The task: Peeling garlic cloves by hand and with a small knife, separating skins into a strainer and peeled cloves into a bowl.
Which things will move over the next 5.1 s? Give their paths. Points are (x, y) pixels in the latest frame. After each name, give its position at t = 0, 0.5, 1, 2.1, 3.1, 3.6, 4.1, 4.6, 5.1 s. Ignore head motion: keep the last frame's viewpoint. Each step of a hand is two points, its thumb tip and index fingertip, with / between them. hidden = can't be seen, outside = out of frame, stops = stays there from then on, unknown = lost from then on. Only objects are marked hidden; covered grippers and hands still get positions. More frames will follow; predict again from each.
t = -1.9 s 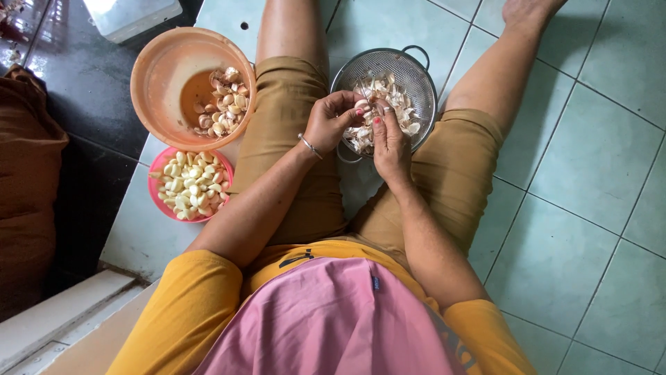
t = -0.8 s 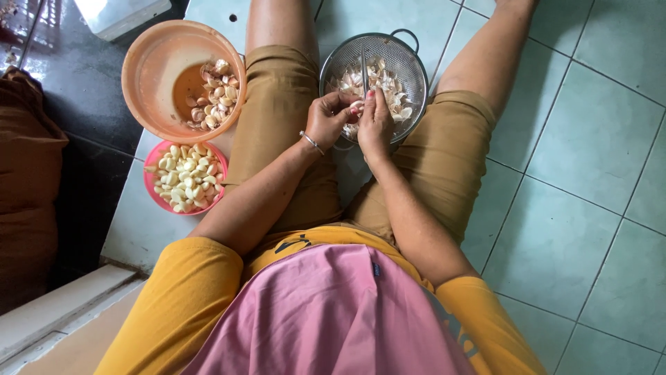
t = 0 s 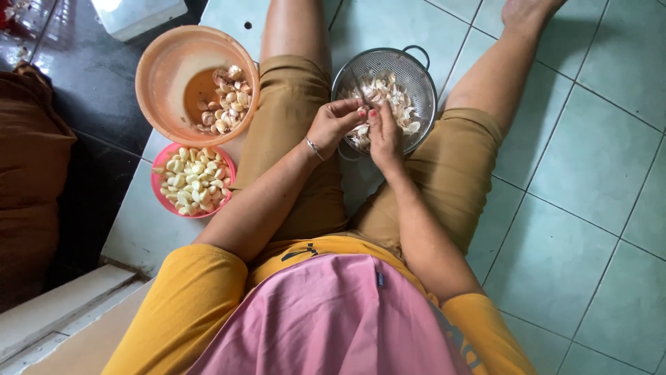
small knife: (365, 99) (400, 97) (377, 102) (389, 94) (385, 92) (383, 91) (402, 79) (364, 101) (376, 90)
garlic clove: (362, 110) (358, 105) (358, 104) (361, 110) (362, 102) (362, 98) (366, 101) (358, 104) (360, 93)
left hand: (368, 113)/(366, 100) (356, 110)/(355, 83) (364, 104)/(362, 89) (366, 113)/(368, 111) (373, 99)/(369, 92) (367, 102)/(362, 90) (371, 108)/(367, 93) (363, 114)/(354, 76) (356, 102)/(359, 82)
right hand: (373, 109)/(366, 104) (400, 103)/(394, 97) (365, 116)/(366, 114) (366, 110)/(371, 115) (277, 109)/(277, 101) (368, 107)/(370, 100) (386, 101)/(382, 91) (372, 110)/(370, 94) (382, 106)/(377, 96)

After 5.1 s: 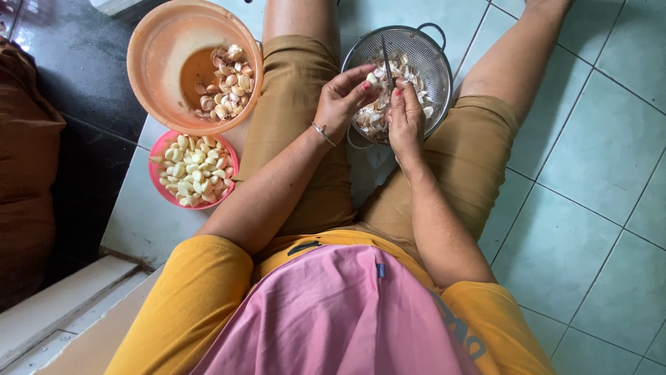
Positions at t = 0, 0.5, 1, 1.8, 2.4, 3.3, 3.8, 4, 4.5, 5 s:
small knife: (389, 75) (381, 81) (383, 78) (389, 79) (400, 85) (398, 69) (397, 124) (409, 120) (402, 122) (440, 101)
garlic clove: (373, 78) (375, 79) (377, 81) (368, 84) (375, 94) hidden hidden hidden hidden hidden
left hand: (368, 88)/(371, 65) (371, 91)/(368, 65) (370, 89)/(372, 70) (365, 81)/(367, 69) (375, 98)/(380, 81) (206, 152)/(208, 139) (323, 38)/(322, 38) (360, 34)/(358, 28) (376, 17)/(376, 21) (389, 114)/(393, 94)
right hand: (396, 92)/(390, 81) (384, 97)/(389, 74) (391, 95)/(387, 77) (398, 94)/(391, 80) (388, 95)/(390, 95) (395, 87)/(393, 85) (394, 132)/(400, 124) (407, 130)/(410, 131) (401, 135)/(402, 126) (432, 100)/(440, 94)

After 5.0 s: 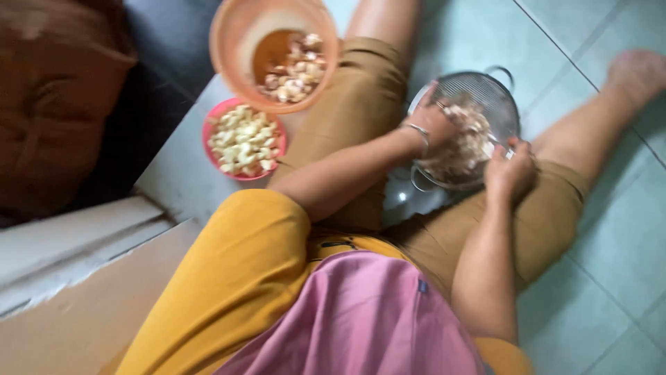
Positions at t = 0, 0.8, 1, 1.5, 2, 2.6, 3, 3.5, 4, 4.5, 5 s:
small knife: (510, 149) (512, 127) (517, 118) (484, 114) (473, 114) (460, 111) (462, 108) (477, 115) (473, 110) stops
garlic clove: hidden hidden (329, 43) (469, 109) (461, 113) (449, 123) (458, 123) (457, 120) (458, 126) (454, 122) (456, 121)
left hand: (459, 147)/(468, 129) (307, 57)/(305, 49) (330, 44)/(330, 38) (466, 114)/(472, 106) (459, 117)/(462, 113) (447, 123)/(448, 125) (457, 125)/(458, 122) (451, 127)/(458, 114) (452, 128)/(460, 120) (451, 132)/(465, 102) (453, 131)/(462, 115)
right hand: (502, 146)/(512, 142) (494, 139)/(496, 133) (505, 130)/(497, 131) (482, 139)/(492, 114) (473, 135)/(483, 112) (464, 127)/(465, 110) (467, 126)/(463, 118) (481, 130)/(476, 115) (476, 128)/(469, 118) (473, 129)/(463, 123) (473, 128)/(464, 120)

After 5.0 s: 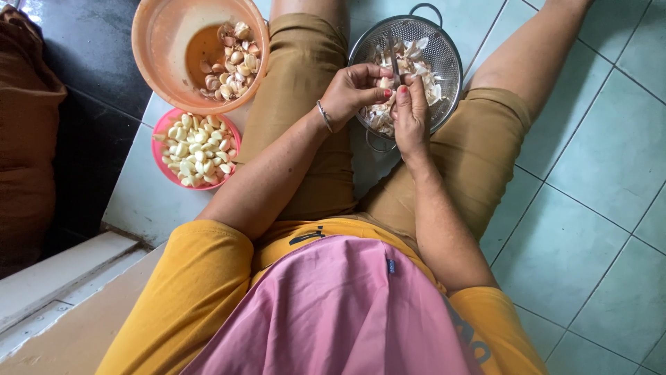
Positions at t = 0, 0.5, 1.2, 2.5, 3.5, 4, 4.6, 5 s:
small knife: (396, 73) (421, 54) (421, 62) (430, 63) (433, 72) (392, 77) (393, 75) (397, 74)
garlic clove: hidden hidden hidden (334, 37) (395, 77) (388, 79) (386, 90) (388, 84)
left hand: (386, 94)/(391, 76) (383, 91)/(388, 75) (293, 84)/(292, 61) (333, 42)/(329, 44) (395, 78)/(394, 70) (385, 76)/(391, 72) (385, 84)/(389, 79) (387, 81)/(389, 81)
right hand: (403, 87)/(394, 81) (424, 79)/(417, 75) (424, 86)/(419, 77) (404, 90)/(412, 73) (397, 84)/(403, 83) (401, 90)/(408, 65) (398, 86)/(391, 82) (399, 84)/(391, 84)

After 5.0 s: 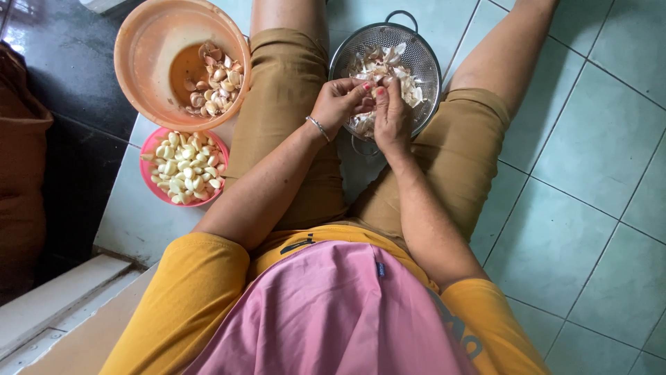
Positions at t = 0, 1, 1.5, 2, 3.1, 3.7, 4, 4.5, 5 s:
small knife: (378, 76) (369, 82) (370, 81) (368, 81) (381, 69) (380, 81) (406, 63) (366, 83) (377, 83)
garlic clove: (371, 86) (362, 75) (363, 77) (362, 77) (365, 79) (353, 72) (349, 68) (361, 77) (362, 77)
left hand: (370, 83)/(372, 84) (359, 84)/(361, 65) (359, 86)/(360, 67) (363, 82)/(358, 67) (367, 84)/(368, 75) (347, 78)/(357, 61) (345, 69)/(353, 59) (357, 82)/(367, 65) (362, 80)/(364, 77)
right hand: (380, 85)/(373, 86) (374, 95)/(375, 73) (376, 94)/(378, 72) (371, 98)/(372, 74) (392, 90)/(385, 76) (387, 99)/(384, 83) (411, 91)/(410, 72) (374, 97)/(372, 74) (384, 91)/(379, 75)

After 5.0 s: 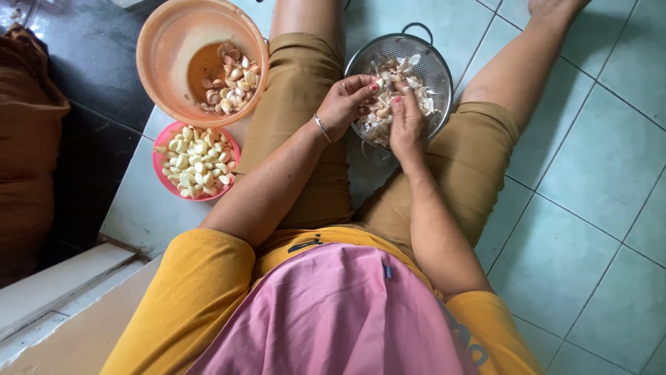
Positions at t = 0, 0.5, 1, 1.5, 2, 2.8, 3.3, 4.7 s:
small knife: (392, 89) (410, 67) (405, 80) (387, 80) (384, 85) (394, 78) (409, 69) (384, 82)
garlic clove: hidden hidden (368, 78) (381, 84) (377, 86) (383, 90) (386, 98) (376, 89)
left hand: (378, 85)/(380, 83) (215, 142)/(205, 128) (359, 80)/(363, 73) (375, 89)/(378, 82) (376, 91)/(375, 80) (380, 89)/(380, 82) (388, 102)/(392, 86) (378, 94)/(377, 76)
right hand: (399, 98)/(395, 82) (415, 91)/(411, 77) (408, 100)/(402, 103) (395, 99)/(396, 80) (389, 100)/(394, 79) (401, 92)/(391, 91) (418, 86)/(406, 89) (389, 98)/(385, 82)

